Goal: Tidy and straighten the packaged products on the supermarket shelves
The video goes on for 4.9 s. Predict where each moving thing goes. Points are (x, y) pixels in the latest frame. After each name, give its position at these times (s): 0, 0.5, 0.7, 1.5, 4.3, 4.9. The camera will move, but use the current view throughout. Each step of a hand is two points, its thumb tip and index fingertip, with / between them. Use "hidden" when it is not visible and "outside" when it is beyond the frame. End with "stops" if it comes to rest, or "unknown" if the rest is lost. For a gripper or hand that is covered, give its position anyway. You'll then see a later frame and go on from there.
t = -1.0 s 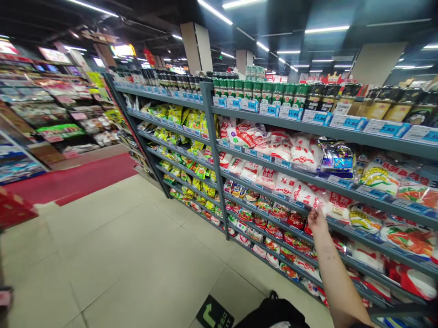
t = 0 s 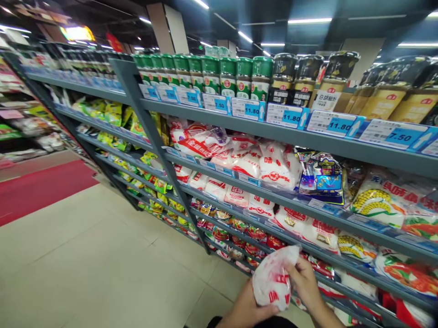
white MSG bag with red characters: (274, 278) (263, 240) (250, 221) (270, 215) (281, 219) (281, 217)
left hand: (279, 315)/(272, 268) (263, 236)/(262, 240) (250, 219)/(249, 224) (274, 212)/(273, 207) (272, 225)/(278, 219) (274, 223)/(281, 220)
right hand: (282, 261)/(279, 263) (297, 247)/(298, 230) (281, 240)/(286, 226) (282, 236)/(286, 222) unknown

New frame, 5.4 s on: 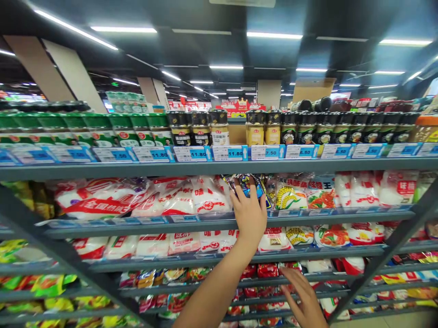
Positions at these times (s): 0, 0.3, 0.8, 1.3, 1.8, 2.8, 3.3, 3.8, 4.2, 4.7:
white spouted MSG pouch with red band: (104, 202) (104, 202) (104, 202) (104, 202) (104, 202) (104, 202) (104, 202) (104, 202) (101, 201) (78, 248)
left hand: (262, 196)/(251, 183) (263, 204)/(261, 188) (313, 220)/(315, 203) (320, 220)/(306, 194) (295, 287)/(303, 271) (138, 318)/(153, 300) (85, 313)/(101, 302) (100, 296)/(114, 284) (96, 220)/(81, 206) (54, 252)/(69, 231)
right hand: (286, 289)/(281, 273) (298, 296)/(294, 278) (304, 304)/(297, 286) (309, 307)/(305, 290) (330, 225)/(338, 210) (192, 195)/(191, 182) (203, 193)/(213, 192) (160, 192)/(155, 180) (134, 191)/(131, 190) (93, 268)/(58, 257)

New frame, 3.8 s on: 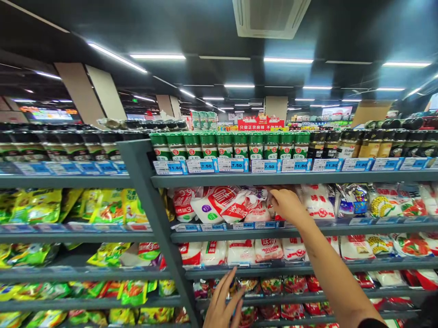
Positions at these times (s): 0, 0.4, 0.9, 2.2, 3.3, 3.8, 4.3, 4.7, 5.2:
white spouted MSG pouch with red band: (240, 206) (242, 207) (267, 246) hidden hidden hidden (224, 259) (222, 203) (219, 205)
white MSG pouch with round red logo: (215, 203) (215, 203) (215, 203) (218, 204) (187, 206) stops
left hand: (233, 298)/(245, 287) (242, 223)/(239, 210) (232, 250)/(243, 231) unknown
right hand: (276, 199)/(265, 189) (266, 198)/(259, 198) (295, 262)/(285, 250) (238, 202)/(250, 197) (207, 210)/(229, 197) (192, 218)/(202, 214) (207, 264)/(208, 246) (225, 209)/(234, 208) (221, 218)/(240, 202)

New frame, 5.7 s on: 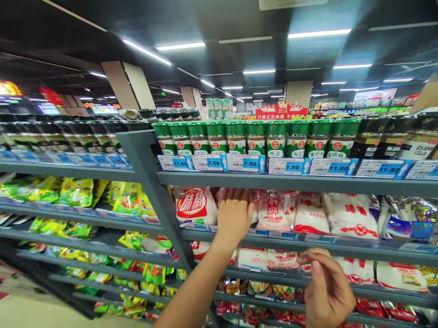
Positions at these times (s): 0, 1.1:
small clear MSG bag with red print: (275, 211) (266, 212)
left hand: (252, 201)/(250, 191) (302, 204)/(298, 203)
right hand: (315, 263)/(310, 259) (338, 246)/(339, 227)

